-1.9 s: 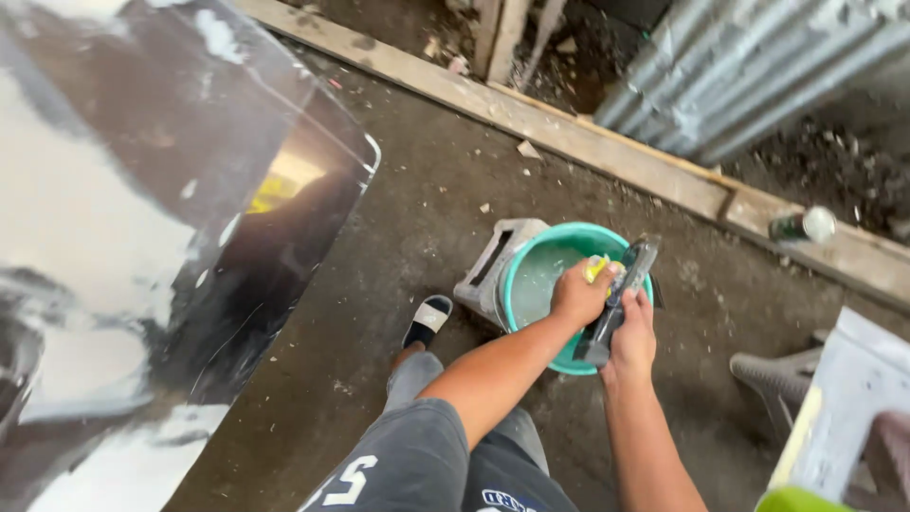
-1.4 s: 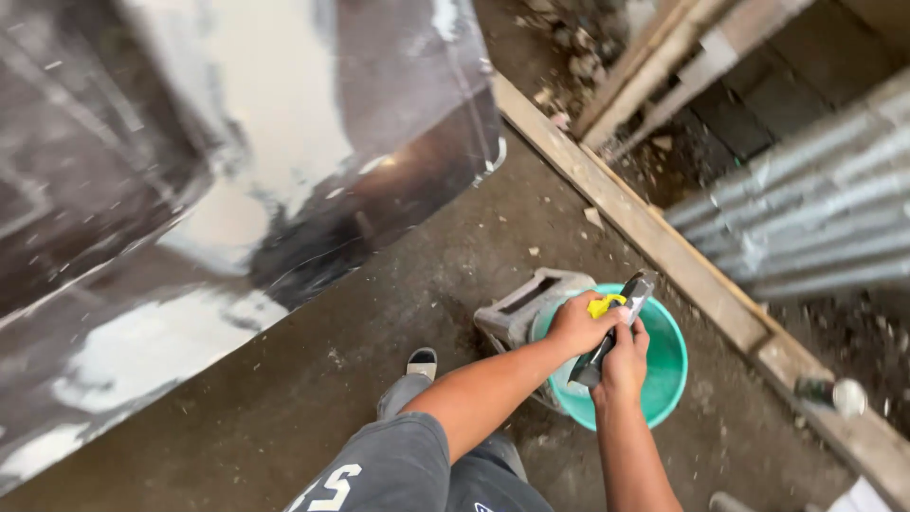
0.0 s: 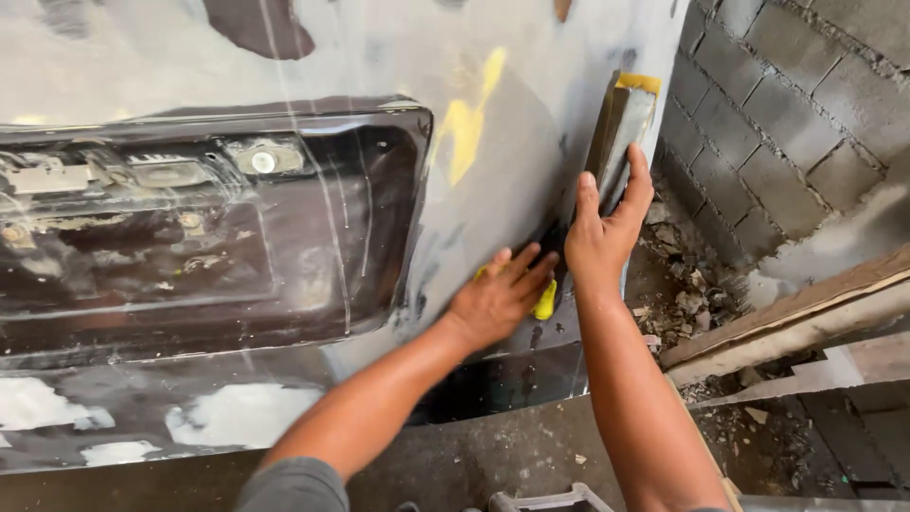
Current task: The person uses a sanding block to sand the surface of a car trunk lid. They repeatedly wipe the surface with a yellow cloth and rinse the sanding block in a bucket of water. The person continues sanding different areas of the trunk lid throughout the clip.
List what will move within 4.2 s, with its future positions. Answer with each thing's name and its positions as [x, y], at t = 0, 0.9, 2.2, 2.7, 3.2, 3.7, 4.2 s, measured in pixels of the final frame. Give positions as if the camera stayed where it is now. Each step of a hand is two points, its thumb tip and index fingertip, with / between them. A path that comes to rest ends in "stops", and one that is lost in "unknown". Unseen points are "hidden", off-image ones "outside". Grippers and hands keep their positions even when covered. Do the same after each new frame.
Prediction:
yellow cloth: [542, 296] [551, 85] [410, 240] [435, 249] [423, 269] [413, 256] [397, 260]
gray sanding block with yellow sandpaper: [614, 154] [623, 200] [534, 171] [490, 215] [536, 173] [555, 111] [538, 91]
left hand: [529, 287]/[547, 262] [529, 82]/[548, 31] [421, 270]/[404, 239] [444, 291]/[438, 256] [438, 289]/[420, 263] [425, 284]/[405, 261] [408, 281]/[390, 258]
right hand: [590, 179]/[635, 148] [596, 223]/[639, 192] [527, 216]/[536, 178] [500, 250]/[496, 213] [535, 222]/[536, 182] [545, 163]/[561, 114] [521, 152]/[536, 100]

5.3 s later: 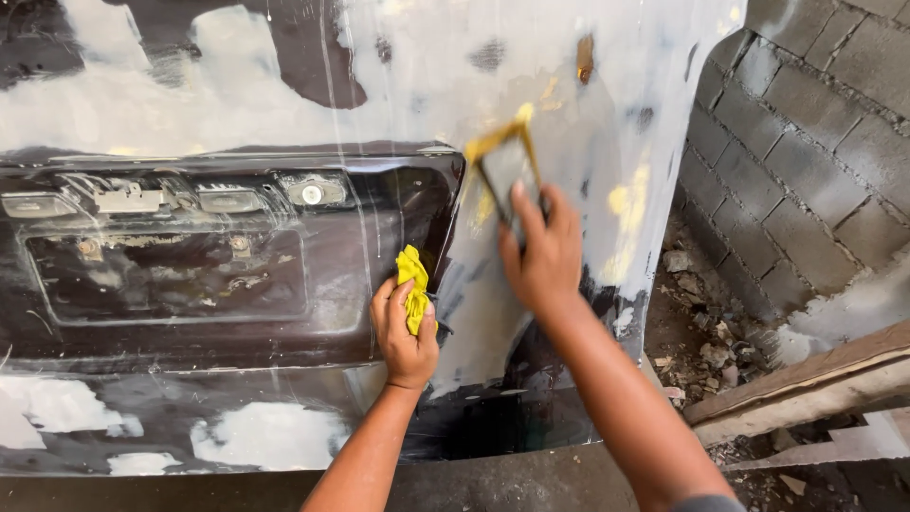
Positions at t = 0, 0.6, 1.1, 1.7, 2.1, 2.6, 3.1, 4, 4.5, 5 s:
yellow cloth: [414, 284] [421, 283] [446, 222] [414, 256] [410, 256] stops
gray sanding block with yellow sandpaper: [513, 183] [498, 209] [508, 199] [492, 293] [540, 130] [508, 130] [505, 136] [501, 315] [522, 299] [501, 310]
left hand: [432, 305]/[411, 281] [434, 308]/[421, 278] [454, 245]/[447, 219] [423, 274]/[411, 254] [416, 276]/[406, 257] [407, 277]/[396, 258] [406, 277]/[395, 257] [411, 275]/[399, 256] stops
right hand: [506, 229]/[516, 187] [509, 259]/[509, 222] [517, 246]/[518, 206] [509, 316]/[487, 297] [532, 177]/[545, 133] [502, 182]/[508, 135] [502, 191]/[502, 145] [508, 326]/[502, 304] [517, 326]/[531, 295] [508, 324]/[510, 295]

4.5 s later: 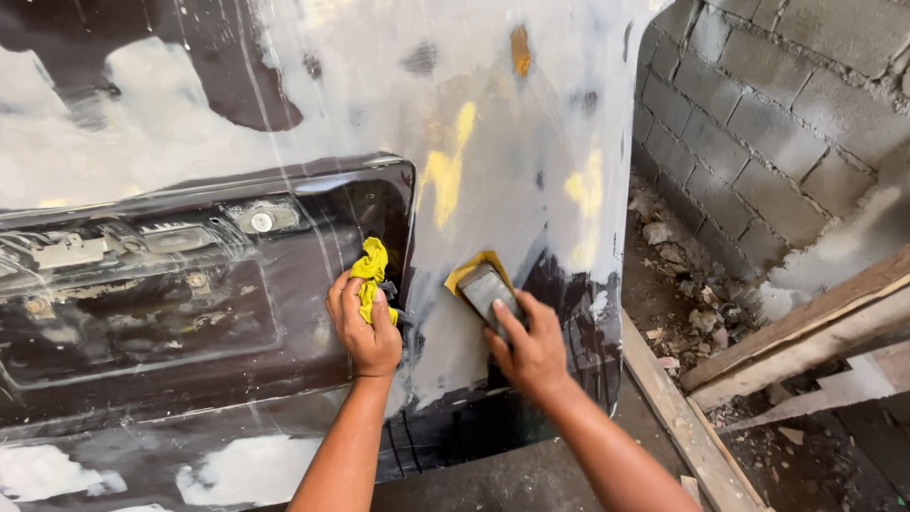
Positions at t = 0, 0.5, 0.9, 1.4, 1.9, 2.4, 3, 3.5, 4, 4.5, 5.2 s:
yellow cloth: [371, 276] [372, 277] [375, 278] [376, 281] [376, 282] [391, 283] [569, 170] [476, 193] [386, 348] [361, 343] [365, 339]
gray sanding block with yellow sandpaper: [493, 303] [473, 317] [526, 225] [561, 188] [568, 151] [549, 123] [583, 286] [587, 272] [549, 222] [509, 240] [484, 314]
left hand: [379, 293]/[366, 277] [381, 293]/[369, 276] [387, 293]/[370, 277] [387, 295]/[370, 279] [388, 297]/[371, 281] [405, 297]/[383, 278] [562, 174]/[553, 176] [474, 214]/[476, 209] [382, 366]/[379, 346] [371, 354]/[356, 337] [373, 352]/[358, 335]
right hand: [493, 330]/[501, 298] [483, 329]/[480, 301] [509, 255]/[533, 222] [540, 221]/[564, 187] [536, 187]/[569, 151] [517, 170]/[544, 126] [556, 305]/[591, 281] [563, 293]/[597, 265] [532, 252]/[551, 217] [511, 271]/[508, 240] [492, 326]/[471, 317]

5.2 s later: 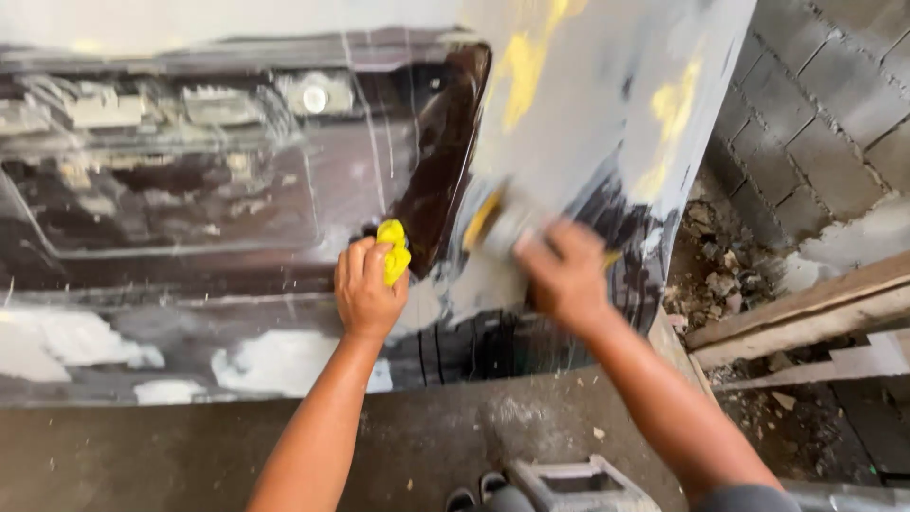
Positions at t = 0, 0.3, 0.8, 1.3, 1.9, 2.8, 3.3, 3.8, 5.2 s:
yellow cloth: [394, 250] [388, 249] [406, 248] [406, 241] [408, 240] [407, 242] [408, 240] [397, 238] [373, 234]
gray sanding block with yellow sandpaper: [526, 238] [564, 187] [543, 178] [559, 172] [564, 192] [578, 175] [566, 145] [538, 146] [472, 285]
left hand: [401, 266]/[388, 244] [396, 260]/[383, 243] [417, 259]/[401, 241] [422, 251]/[401, 232] [421, 251]/[402, 230] [421, 252]/[401, 230] [422, 251]/[400, 229] [408, 248]/[393, 229] [376, 242]/[374, 227]
right hand: [532, 253]/[512, 237] [558, 223]/[535, 214] [543, 222]/[521, 202] [567, 204]/[558, 174] [569, 219]/[555, 196] [575, 211]/[559, 188] [568, 183]/[566, 150] [531, 199]/[517, 173] [498, 287]/[448, 292]

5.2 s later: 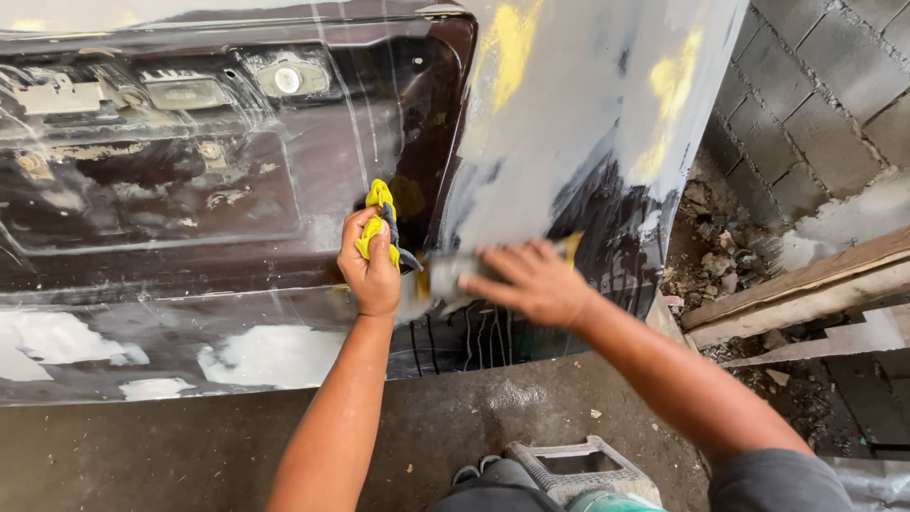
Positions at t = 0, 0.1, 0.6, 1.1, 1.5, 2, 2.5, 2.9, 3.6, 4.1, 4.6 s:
yellow cloth: [378, 220] [378, 221] [380, 221] [380, 221] [382, 223] [379, 224] [378, 226] [390, 226] [388, 228] [387, 229] [512, 126]
gray sanding block with yellow sandpaper: [483, 273] [502, 190] [498, 145] [490, 104] [472, 168] [474, 151] [475, 133] [468, 220] [465, 110] [453, 127] [572, 133]
left hand: [382, 229]/[379, 213] [382, 229]/[379, 213] [383, 229]/[381, 211] [384, 228]/[382, 211] [388, 229]/[384, 211] [385, 231]/[381, 215] [384, 235]/[379, 218] [398, 234]/[391, 217] [399, 236]/[390, 220] [396, 238]/[387, 221] [493, 130]/[499, 118]
right hand: [510, 274]/[460, 281] [518, 209]/[486, 198] [516, 182]/[490, 155] [502, 149]/[483, 111] [498, 199]/[461, 176] [493, 188]/[464, 164] [491, 177]/[469, 141] [478, 248]/[459, 220] [471, 166]/[457, 115] [465, 180]/[449, 133] [557, 179]/[582, 132]

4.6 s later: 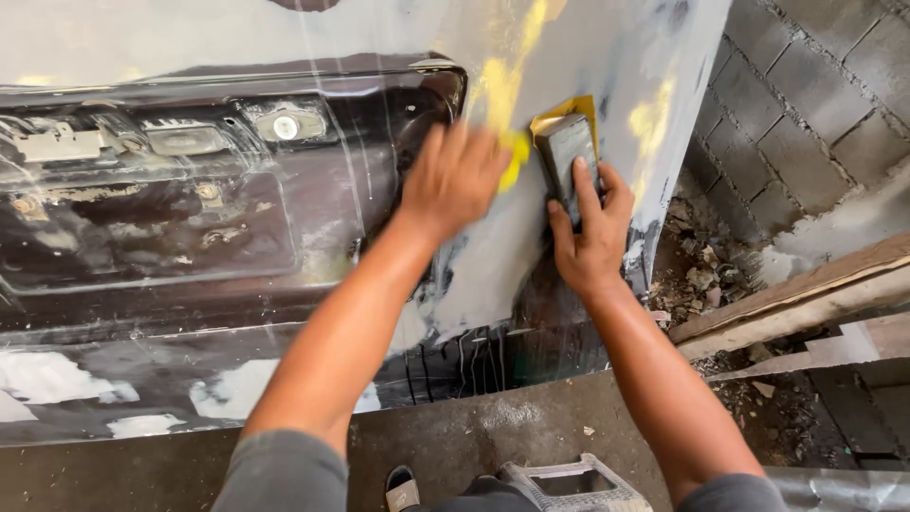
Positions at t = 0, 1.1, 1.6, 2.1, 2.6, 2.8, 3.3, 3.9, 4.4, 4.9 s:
yellow cloth: [512, 156] [418, 253] [416, 252] [427, 249] stops
gray sanding block with yellow sandpaper: [570, 162] [522, 278] [522, 285] [546, 239] [567, 202] [618, 129] [599, 120] [664, 36] [625, 99] [619, 112]
left hand: [493, 161]/[498, 149] [426, 258]/[410, 241] [426, 258]/[409, 240] [440, 250]/[421, 234] stops
right hand: [556, 205]/[580, 162] [545, 278]/[509, 277] [540, 304]/[502, 290] [530, 257]/[559, 220] [529, 231]/[576, 191] [573, 161]/[627, 119] [568, 159]/[613, 111] [623, 74]/[682, 13] [590, 141]/[637, 88] [583, 151]/[627, 103]

